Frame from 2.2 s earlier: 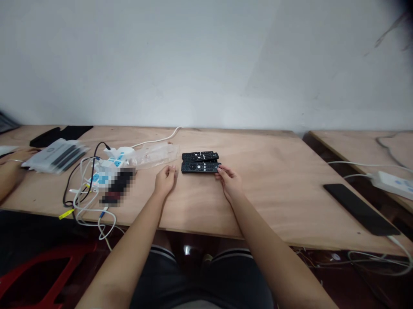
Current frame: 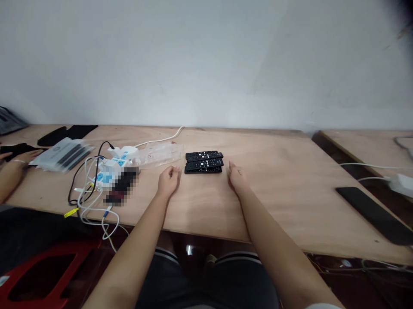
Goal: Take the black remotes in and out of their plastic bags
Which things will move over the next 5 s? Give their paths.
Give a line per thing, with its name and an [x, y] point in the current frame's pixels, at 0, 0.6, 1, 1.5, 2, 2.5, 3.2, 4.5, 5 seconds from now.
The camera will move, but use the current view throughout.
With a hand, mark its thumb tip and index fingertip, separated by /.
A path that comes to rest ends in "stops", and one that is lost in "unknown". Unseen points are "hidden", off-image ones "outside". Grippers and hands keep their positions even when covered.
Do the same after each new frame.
left hand: [178, 166]/[178, 175] [178, 166]/[178, 175] [179, 167]/[177, 176] [179, 169]/[177, 176] [179, 169]/[177, 176] [179, 169]/[178, 176] [179, 169]/[177, 176] [179, 170]/[178, 175] [172, 168]/[165, 157]

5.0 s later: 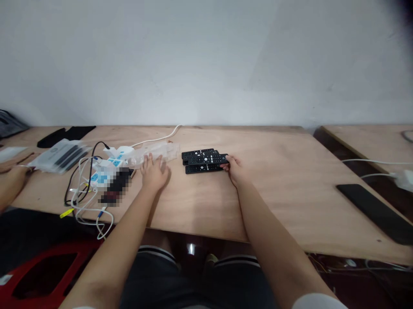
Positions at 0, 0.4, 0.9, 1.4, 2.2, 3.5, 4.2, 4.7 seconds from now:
clear plastic bag: [154, 158] [152, 158] [152, 158] [153, 158] [168, 167] [164, 169] [163, 173] [163, 174]
left hand: [167, 167]/[161, 157] [157, 168]/[155, 164] [160, 168]/[158, 165] [161, 169]/[157, 164] [180, 167]/[183, 160] [183, 169]/[187, 166] stops

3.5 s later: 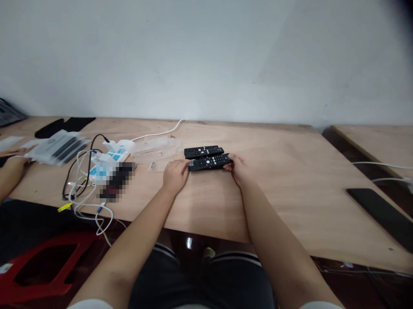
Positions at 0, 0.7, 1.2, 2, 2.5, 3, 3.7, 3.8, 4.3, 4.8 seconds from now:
clear plastic bag: [166, 166] [165, 169] [165, 170] [166, 174] [165, 175] [166, 169] [166, 170] [166, 170] [166, 173] [167, 169]

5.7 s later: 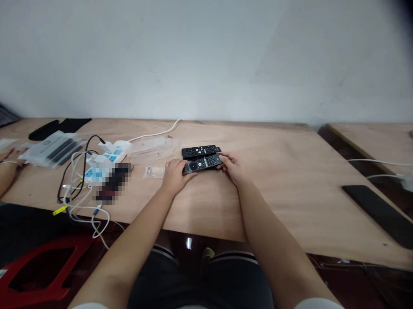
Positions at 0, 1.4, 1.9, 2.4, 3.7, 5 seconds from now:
clear plastic bag: [168, 171] [183, 165] [185, 164] [191, 167] [194, 161] [197, 160]
left hand: [197, 174]/[190, 164] [196, 171]/[189, 162] [196, 171]/[188, 158] [197, 171]/[192, 164] [186, 161]/[176, 151] [190, 166]/[185, 166]

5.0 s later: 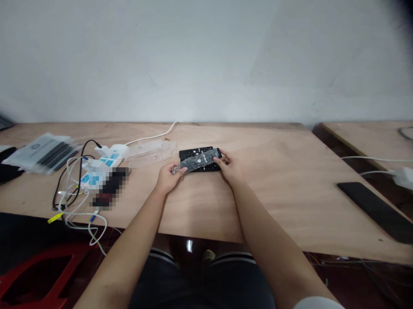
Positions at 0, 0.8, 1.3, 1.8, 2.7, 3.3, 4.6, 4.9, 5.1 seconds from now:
black remote control: [197, 160] [197, 161] [198, 162] [198, 163] [200, 162] [205, 169] [221, 160] [225, 158] [227, 156]
clear plastic bag: [195, 161] [196, 161] [198, 162] [198, 163] [201, 162] [206, 169] [223, 160] [227, 158] [229, 156]
left hand: [188, 168]/[183, 168] [187, 167]/[182, 166] [188, 168]/[183, 164] [187, 167]/[182, 164] [182, 166]/[176, 161] [194, 177]/[187, 170] [188, 167]/[185, 171] stops
right hand: [214, 157]/[216, 150] [218, 154]/[217, 157] [221, 152]/[220, 156] unknown

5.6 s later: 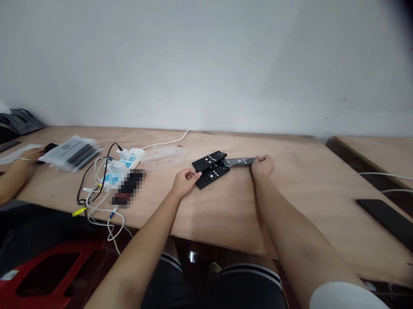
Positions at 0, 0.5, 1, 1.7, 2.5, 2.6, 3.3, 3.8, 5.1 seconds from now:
right hand: [258, 157]/[259, 159] [256, 160]/[267, 153] [240, 163]/[241, 162] [219, 175]/[221, 172] [220, 174]/[222, 172] [221, 174]/[222, 172] stops

